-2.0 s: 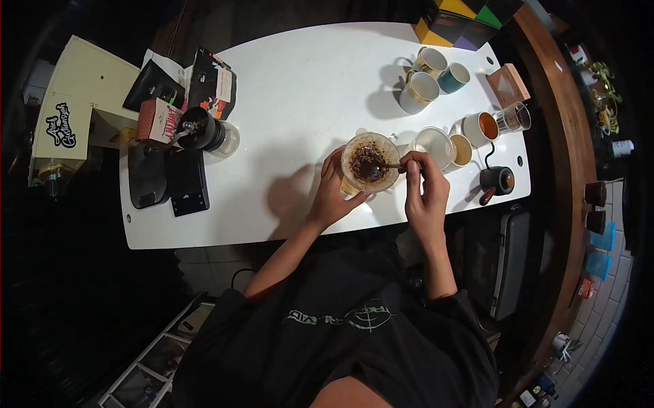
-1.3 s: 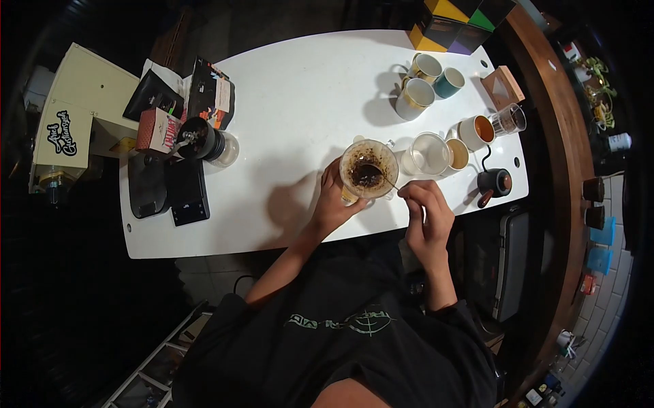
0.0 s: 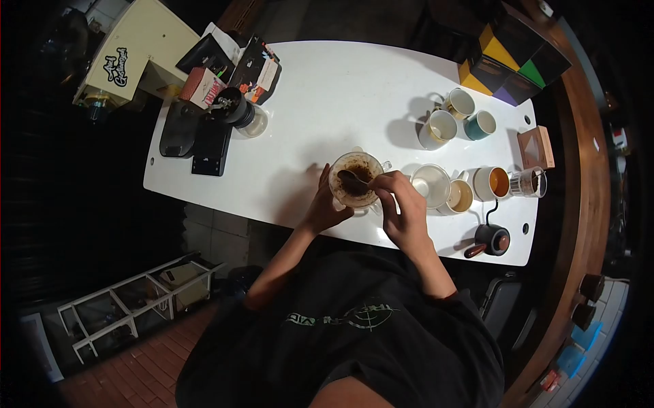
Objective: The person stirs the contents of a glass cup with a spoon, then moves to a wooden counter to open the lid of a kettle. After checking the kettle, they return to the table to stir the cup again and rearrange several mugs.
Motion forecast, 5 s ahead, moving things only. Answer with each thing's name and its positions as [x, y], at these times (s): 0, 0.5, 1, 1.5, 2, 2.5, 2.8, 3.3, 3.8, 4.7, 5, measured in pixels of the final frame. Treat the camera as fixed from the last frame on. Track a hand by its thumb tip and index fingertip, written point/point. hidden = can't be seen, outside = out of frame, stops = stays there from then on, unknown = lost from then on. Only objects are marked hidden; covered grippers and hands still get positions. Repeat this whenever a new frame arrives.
metal spoon with dark handle: [362, 182] [370, 175] [368, 189] [361, 189] [358, 192] [357, 188] [364, 187] [361, 188] [358, 195] [361, 192] [361, 188]
right hand: [379, 188]/[376, 183] [388, 178]/[384, 173] [377, 200]/[374, 193] [381, 205]/[373, 198] [373, 211]/[366, 199] [371, 199]/[366, 194] [387, 199]/[380, 194] [370, 212]/[366, 197] [366, 212]/[364, 199] [373, 212]/[368, 203] [373, 204]/[370, 194]

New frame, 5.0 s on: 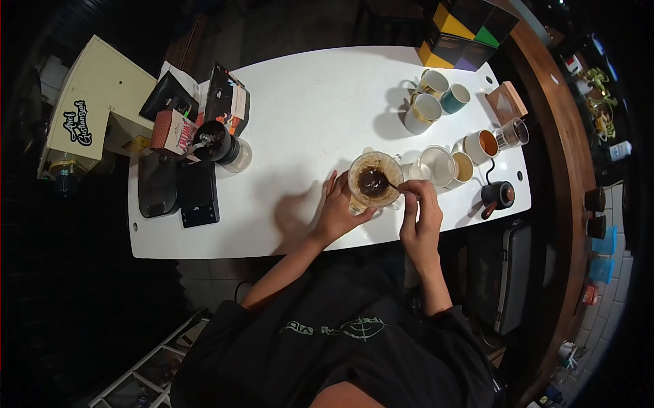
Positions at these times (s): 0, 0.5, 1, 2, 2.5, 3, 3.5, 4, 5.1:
metal spoon with dark handle: [390, 185] [399, 184] [394, 195] [395, 173] [399, 171] [399, 181] [393, 189] [398, 189] [402, 184]
right hand: [407, 196]/[402, 187] [434, 180]/[419, 180] [414, 203]/[408, 200] [425, 168]/[413, 168] [429, 165]/[416, 167] [421, 181]/[413, 180] [411, 195]/[406, 192] [426, 186]/[410, 186] [417, 195]/[411, 188]

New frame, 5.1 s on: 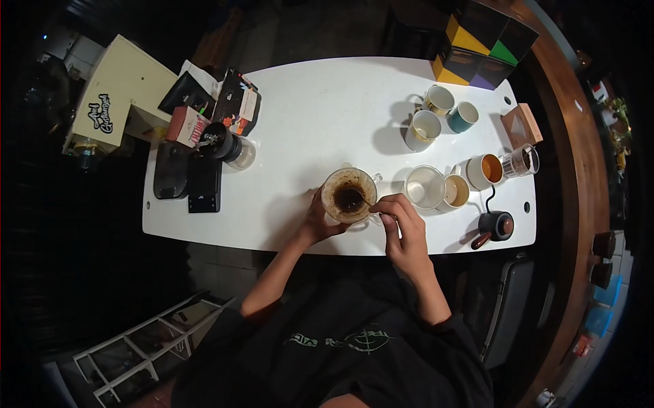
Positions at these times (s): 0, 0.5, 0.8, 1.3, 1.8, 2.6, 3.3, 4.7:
metal spoon with dark handle: [367, 203] [368, 210] [361, 210] [363, 204] [364, 203] [366, 199] [355, 207] [355, 209]
right hand: [381, 215]/[375, 208] [380, 223]/[376, 210] [372, 221]/[370, 212] [378, 212]/[374, 211] [389, 203]/[377, 214] [382, 213]/[375, 224] [360, 219]/[361, 222] [357, 230]/[356, 231]

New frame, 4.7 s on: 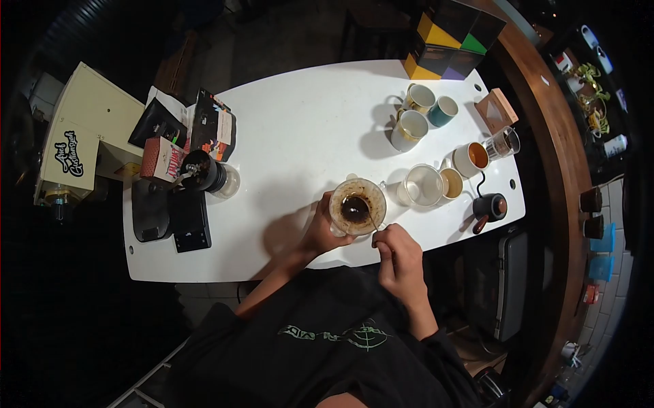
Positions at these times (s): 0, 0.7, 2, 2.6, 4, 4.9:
right hand: [379, 241]/[379, 243] [384, 227]/[382, 234] [383, 227]/[384, 231] [384, 221]/[383, 219] [382, 237]/[376, 224] [389, 234]/[385, 230]

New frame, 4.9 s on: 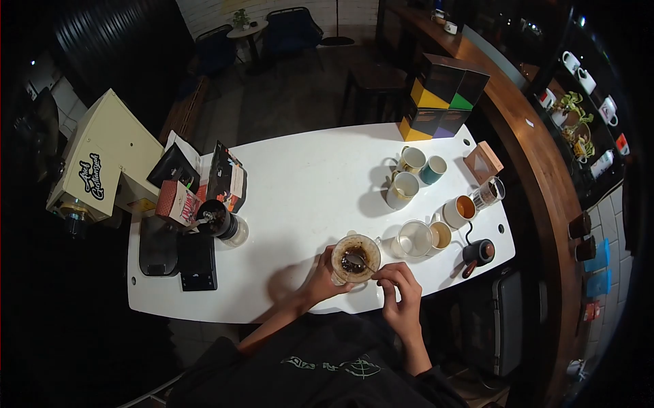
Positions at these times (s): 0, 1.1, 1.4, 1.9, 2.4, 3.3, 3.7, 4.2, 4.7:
metal spoon with dark handle: [369, 268] [376, 266] [383, 267] [384, 266] [384, 266] [384, 266] [384, 266] [384, 266] hidden
left hand: [355, 285]/[345, 248] [355, 282]/[342, 243] [339, 294]/[322, 254] [336, 313]/[326, 305] [360, 326]/[350, 322] [388, 330]/[367, 331] [427, 338]/[406, 338] [495, 382]/[482, 382] [518, 397]/[508, 399]
right hand: [383, 279]/[379, 275] [387, 268]/[384, 261] [398, 270]/[401, 255] [423, 310]/[431, 295] [379, 320]/[389, 319] [411, 329]/[415, 330] [466, 350]/[460, 349] outside outside

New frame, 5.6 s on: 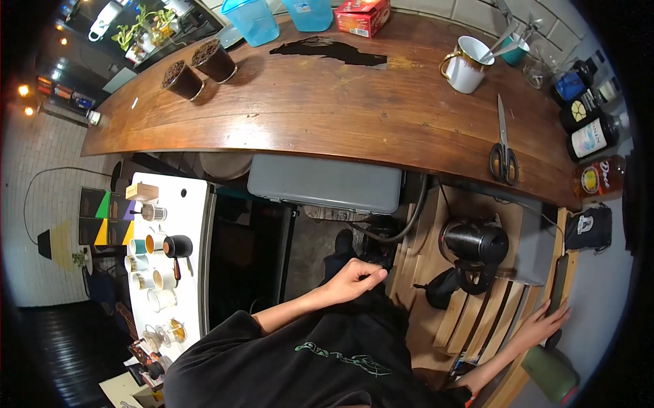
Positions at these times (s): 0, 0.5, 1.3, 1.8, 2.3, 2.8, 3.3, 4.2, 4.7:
left hand: [385, 271]/[367, 283] [377, 273]/[358, 287] [375, 279]/[358, 293] [401, 284]/[386, 292] [479, 297]/[475, 279] [487, 289]/[484, 286] [484, 286]/[476, 289] [367, 272]/[407, 271] [334, 277]/[358, 278]
right hand: [556, 303]/[570, 301] [555, 292]/[563, 291] [554, 300]/[562, 287] [504, 287]/[512, 273] [493, 260]/[503, 246] [494, 258]/[504, 247] [492, 259]/[501, 246] [397, 284]/[401, 262] [553, 287]/[565, 280]

